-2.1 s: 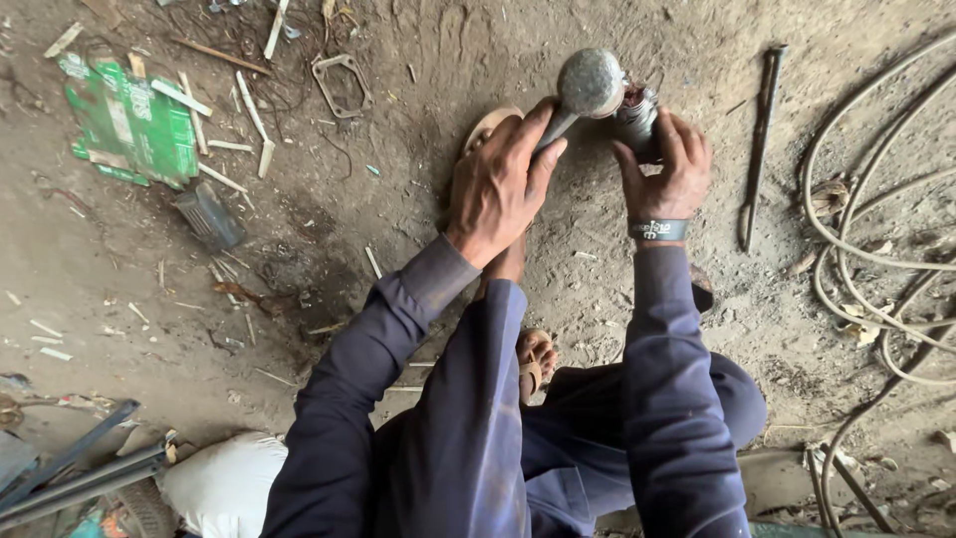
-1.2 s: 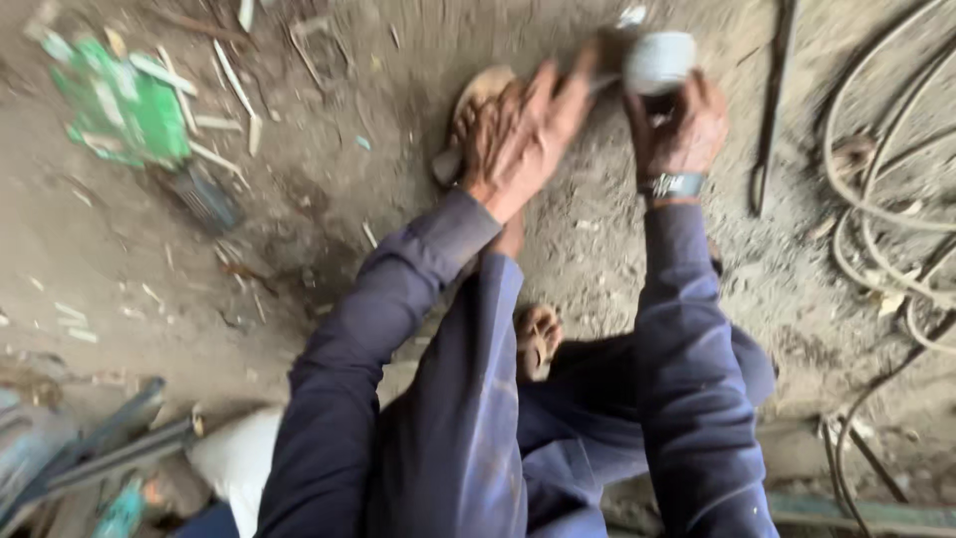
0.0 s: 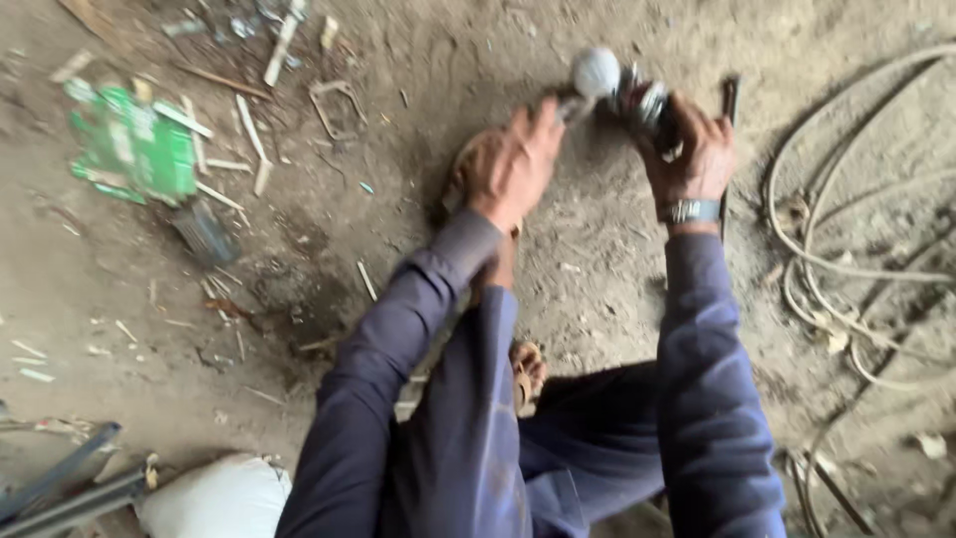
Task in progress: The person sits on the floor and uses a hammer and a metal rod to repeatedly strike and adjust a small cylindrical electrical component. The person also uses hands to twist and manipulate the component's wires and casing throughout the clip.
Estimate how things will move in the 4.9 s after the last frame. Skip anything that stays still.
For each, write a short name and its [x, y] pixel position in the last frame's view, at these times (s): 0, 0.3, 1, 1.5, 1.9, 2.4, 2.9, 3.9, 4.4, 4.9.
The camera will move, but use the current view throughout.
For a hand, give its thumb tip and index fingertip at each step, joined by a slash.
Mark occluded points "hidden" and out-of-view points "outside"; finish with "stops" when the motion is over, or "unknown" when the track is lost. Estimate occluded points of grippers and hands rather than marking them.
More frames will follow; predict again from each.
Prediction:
short steel sledge hammer: [577, 99] [562, 102] [632, 96] [557, 60] [609, 109] [557, 87] [464, 55] stops
cylindrical motor component with copper wires: [651, 114] [652, 109] [659, 116] [652, 98] [675, 91] [680, 91] [680, 135] [685, 108] [682, 132] [639, 165]
shiny metal end cap fragment: hidden [630, 83] [626, 85] [623, 86] [622, 90] [621, 95] [633, 70] [421, 99] [488, 147] [218, 18]
left hand: [559, 123]/[552, 94] [555, 120]/[544, 91] [610, 131]/[601, 93] [543, 99]/[533, 64] [591, 136]/[584, 99] [553, 100]/[537, 90] [640, 99]/[658, 44] [401, 76]/[416, 83] [509, 139]/[492, 114] [564, 171]/[555, 142]
right hand: [636, 132]/[675, 90] [633, 131]/[686, 82] [644, 125]/[694, 90] [643, 113]/[684, 96] [649, 112]/[698, 81] [662, 115]/[714, 77] [662, 151]/[712, 127] [662, 122]/[714, 103] [659, 156]/[704, 128] [623, 185]/[662, 152]

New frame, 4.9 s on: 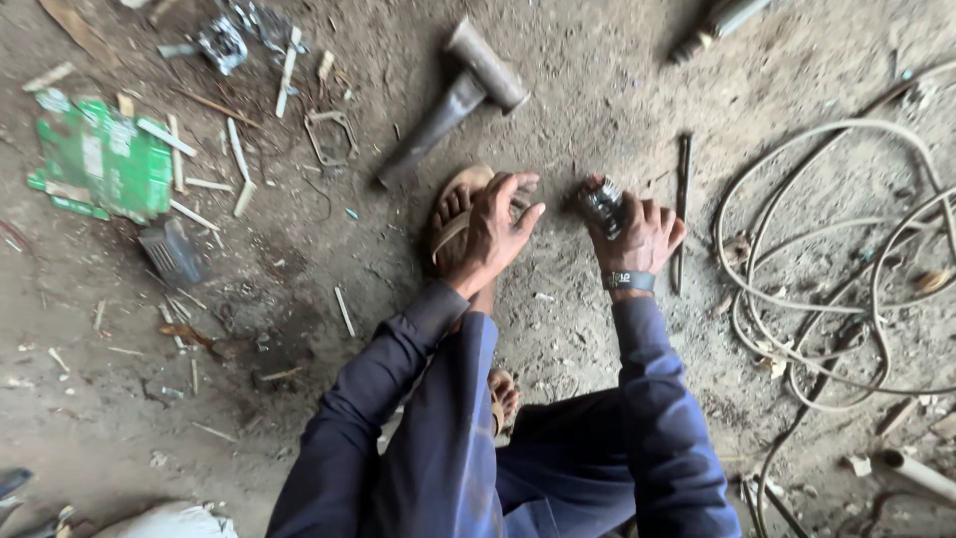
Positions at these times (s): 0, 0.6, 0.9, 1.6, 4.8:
cylindrical motor component with copper wires: [603, 205] [587, 229] [589, 231] [579, 241] hidden
left hand: [540, 206]/[533, 180] [570, 225]/[585, 199] [572, 227]/[578, 211] [574, 223]/[564, 221] unknown
right hand: [589, 222]/[623, 195] [569, 238]/[606, 216] [571, 233]/[596, 222] [568, 239]/[592, 230] [532, 256]/[534, 251]

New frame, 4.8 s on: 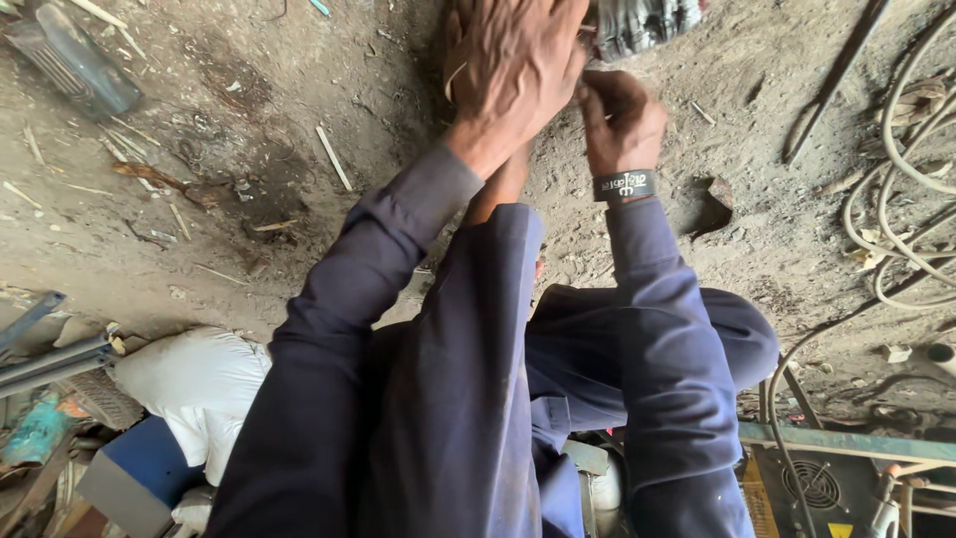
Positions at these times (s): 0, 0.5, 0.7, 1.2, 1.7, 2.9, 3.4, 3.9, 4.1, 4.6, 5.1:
long dark metal rod: [836, 75] [836, 75] [836, 75] [836, 75] outside outside [953, 14] [955, 17] [955, 27] outside outside
cylindrical motor component with copper wires: hidden [654, 13] [661, 4] [659, 15] hidden outside [610, 3] stops
right hand: [586, 85]/[589, 76] [574, 125]/[600, 87] [617, 115]/[649, 80] outside outside outside outside outside outside outside [928, 10]/outside

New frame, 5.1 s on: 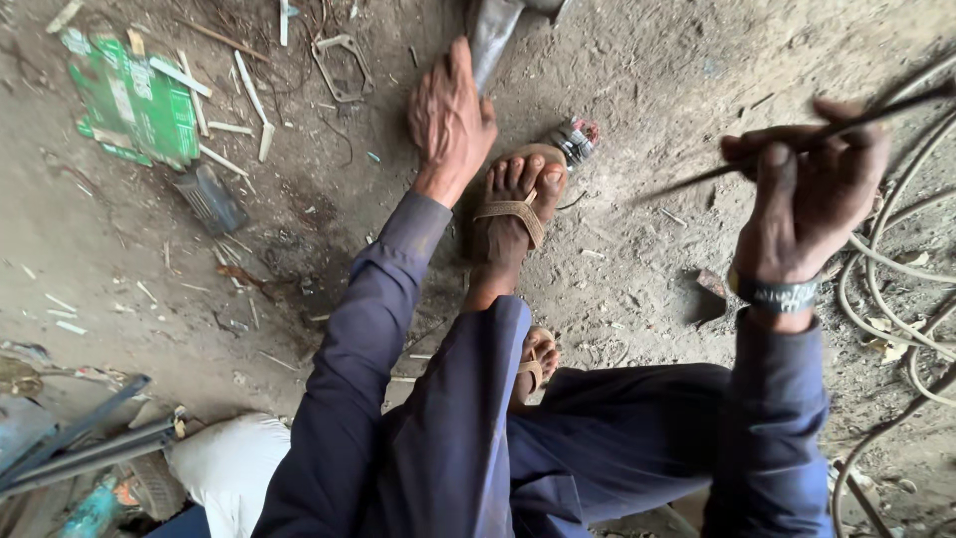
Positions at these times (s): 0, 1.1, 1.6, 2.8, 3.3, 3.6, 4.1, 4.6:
short steel sledge hammer: [493, 30] [492, 66] [489, 74] [485, 89] [484, 93] [485, 95] [485, 97] [479, 69]
long dark metal rod: [799, 145] [743, 139] [737, 141] [721, 144] [718, 144] [717, 145] [714, 143] [711, 120]
left hand: [480, 98]/[454, 36] [498, 96]/[461, 39] [498, 95]/[463, 41] [495, 92]/[469, 73] [494, 92]/[469, 86] [495, 92]/[471, 89] [497, 94]/[474, 94] [479, 112]/[455, 75]
right hand: [789, 145]/[830, 116] [745, 137]/[818, 77] [735, 144]/[803, 84] [736, 151]/[793, 93] [723, 155]/[782, 93] [724, 153]/[775, 92] [725, 153]/[776, 92] [687, 117]/[673, 103]

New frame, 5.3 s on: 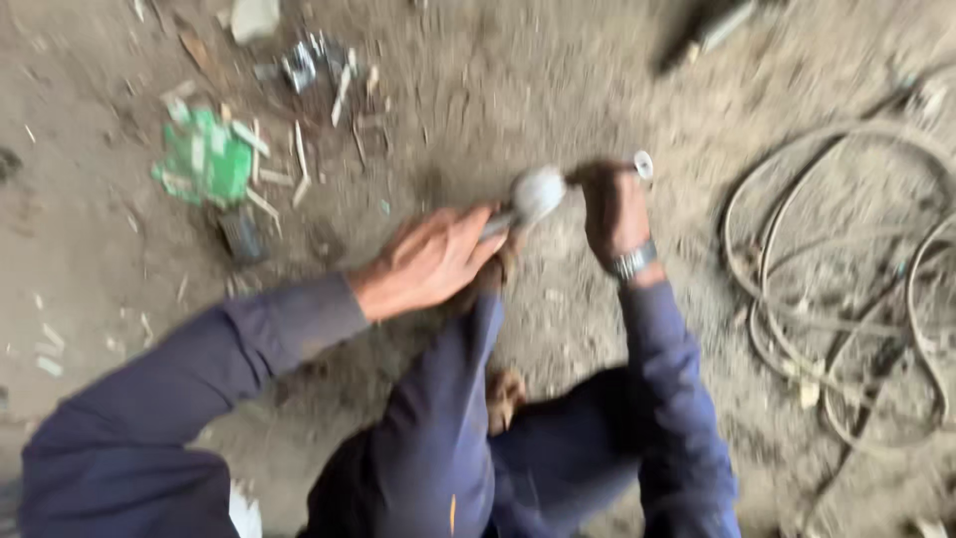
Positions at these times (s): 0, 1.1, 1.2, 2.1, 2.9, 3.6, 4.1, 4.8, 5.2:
short steel sledge hammer: [515, 209] [519, 228] [511, 244] [399, 336] [404, 238] [406, 237] [405, 238] [404, 226] [349, 349]
long dark metal rod: [609, 170] [597, 202] [590, 215] [505, 227] [622, 175] [578, 200] [542, 181] [522, 204] [505, 231]
left hand: [499, 249]/[486, 211] [499, 263]/[488, 222] [478, 277]/[466, 232] [401, 350]/[394, 316] [413, 251]/[404, 249] [414, 251]/[407, 254] [416, 253]/[407, 253] [515, 228]/[517, 200] [526, 231]/[525, 195]
right hand: [584, 188]/[576, 180] [569, 186]/[565, 182] [561, 190]/[559, 188] [494, 240]/[486, 222] [618, 219]/[608, 216] [581, 245]/[578, 241] [580, 241]/[568, 232] [546, 260]/[535, 244] [510, 265]/[499, 247]

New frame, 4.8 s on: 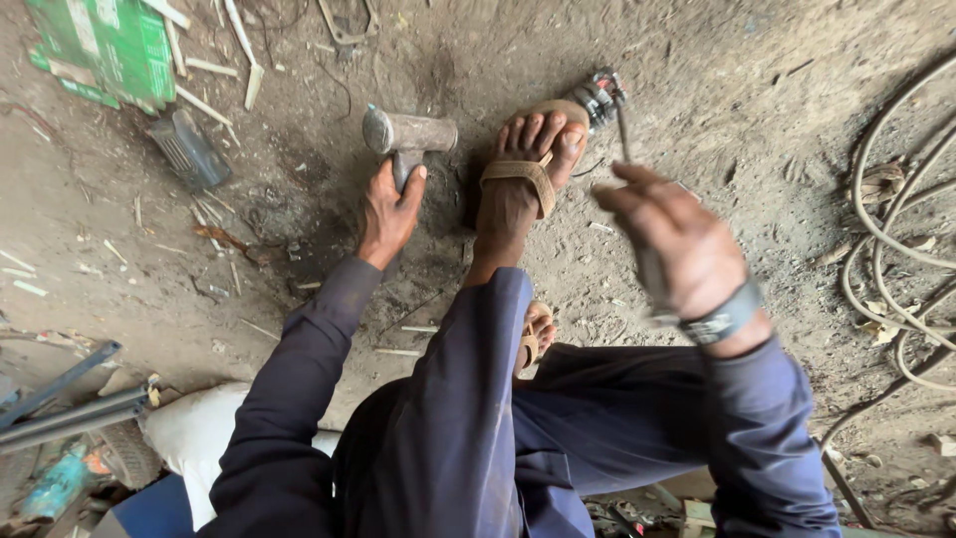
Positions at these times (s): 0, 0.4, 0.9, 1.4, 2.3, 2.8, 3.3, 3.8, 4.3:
short steel sledge hammer: [406, 149] [353, 307] [415, 269] [389, 112] [314, 58] stops
long dark metal rod: [635, 202] [587, 228] [607, 211] [879, 113] [840, 39] stops
cylindrical motor component with copper wires: [597, 99] [597, 99] [597, 99] [597, 99] [680, 110] [669, 183] [677, 166] [600, 214] [597, 195]
left hand: [558, 146]/[564, 102] [569, 142]/[571, 90] [425, 295]/[406, 258] [405, 150]/[374, 135] [689, 163]/[649, 78] [657, 159]/[672, 148] [682, 147]/[673, 138] [606, 232]/[617, 209] [602, 228]/[614, 180]
right hand: [612, 212]/[599, 191] [559, 217]/[545, 191] [584, 189]/[571, 165] [794, 72]/[782, 72] [671, 184]/[763, 103] [663, 171]/[691, 151] [661, 154]/[699, 135] [563, 231]/[589, 190] [570, 202]/[604, 161]

